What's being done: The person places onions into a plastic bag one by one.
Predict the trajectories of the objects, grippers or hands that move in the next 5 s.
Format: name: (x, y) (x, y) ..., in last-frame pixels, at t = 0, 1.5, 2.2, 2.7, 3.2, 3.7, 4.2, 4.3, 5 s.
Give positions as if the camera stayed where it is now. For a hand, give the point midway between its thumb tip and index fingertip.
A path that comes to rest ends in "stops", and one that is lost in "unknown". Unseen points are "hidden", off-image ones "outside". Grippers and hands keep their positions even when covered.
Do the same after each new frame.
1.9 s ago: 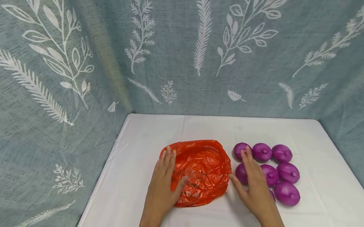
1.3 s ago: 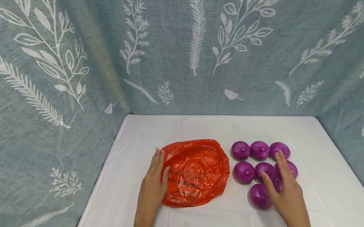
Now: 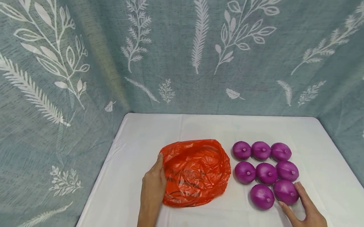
purple onion: (286, 192) (269, 172) (232, 158) (206, 160) (195, 160) (189, 160) (185, 159) stops
right hand: (278, 189) (263, 174) (226, 160) (199, 161) (188, 161) (182, 159) (178, 157) stops

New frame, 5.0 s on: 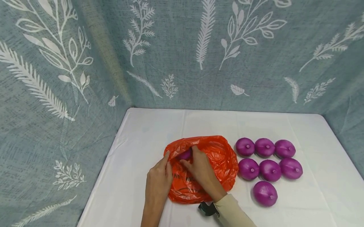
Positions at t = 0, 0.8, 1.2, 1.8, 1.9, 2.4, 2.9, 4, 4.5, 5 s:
purple onion: (291, 168) (291, 168) (291, 168) (291, 168) (291, 168) (291, 168) (291, 168) (295, 169) (307, 166) (293, 155)
right hand: (177, 153) (186, 154) (210, 142) (284, 135) (295, 139) (308, 158) (288, 165) (286, 167) (296, 163) (281, 154)

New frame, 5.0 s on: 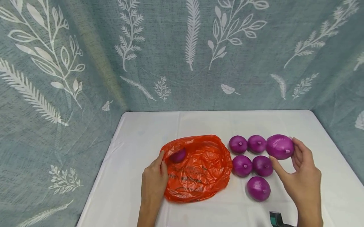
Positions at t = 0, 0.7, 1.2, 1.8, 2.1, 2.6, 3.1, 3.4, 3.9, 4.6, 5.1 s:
purple onion: (280, 147) (231, 146) (216, 147) (201, 149) (199, 149) stops
right hand: (271, 148) (224, 147) (209, 147) (193, 150) (192, 149) (190, 149) (190, 149) (191, 149) (197, 145) (221, 131) (266, 122)

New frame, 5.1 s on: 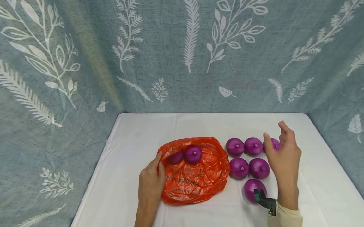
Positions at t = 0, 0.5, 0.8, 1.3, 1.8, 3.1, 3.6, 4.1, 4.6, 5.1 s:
purple onion: (274, 145) (274, 145) (274, 145) (272, 147) (273, 147) (279, 139) (255, 141) (224, 147) (214, 151) (210, 153)
right hand: (263, 128) (277, 140) (272, 145) (266, 147) (267, 148) (272, 139) (247, 141) (217, 148) (207, 151) (203, 153)

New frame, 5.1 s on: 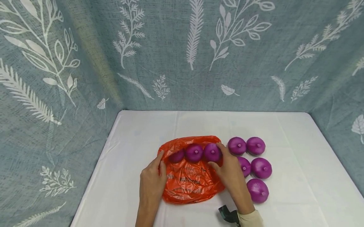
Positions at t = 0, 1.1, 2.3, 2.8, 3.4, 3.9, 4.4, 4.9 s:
right hand: (205, 152) (204, 151) (205, 151) (219, 147) (257, 155) (259, 172) (252, 182) (246, 187)

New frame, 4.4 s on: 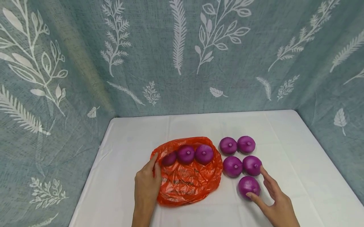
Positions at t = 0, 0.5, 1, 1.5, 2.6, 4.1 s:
purple onion: (249, 188) (249, 188) (247, 188) (244, 189) (218, 161) (175, 166)
right hand: (244, 179) (239, 184) (237, 187) (234, 188) (212, 163) (169, 166)

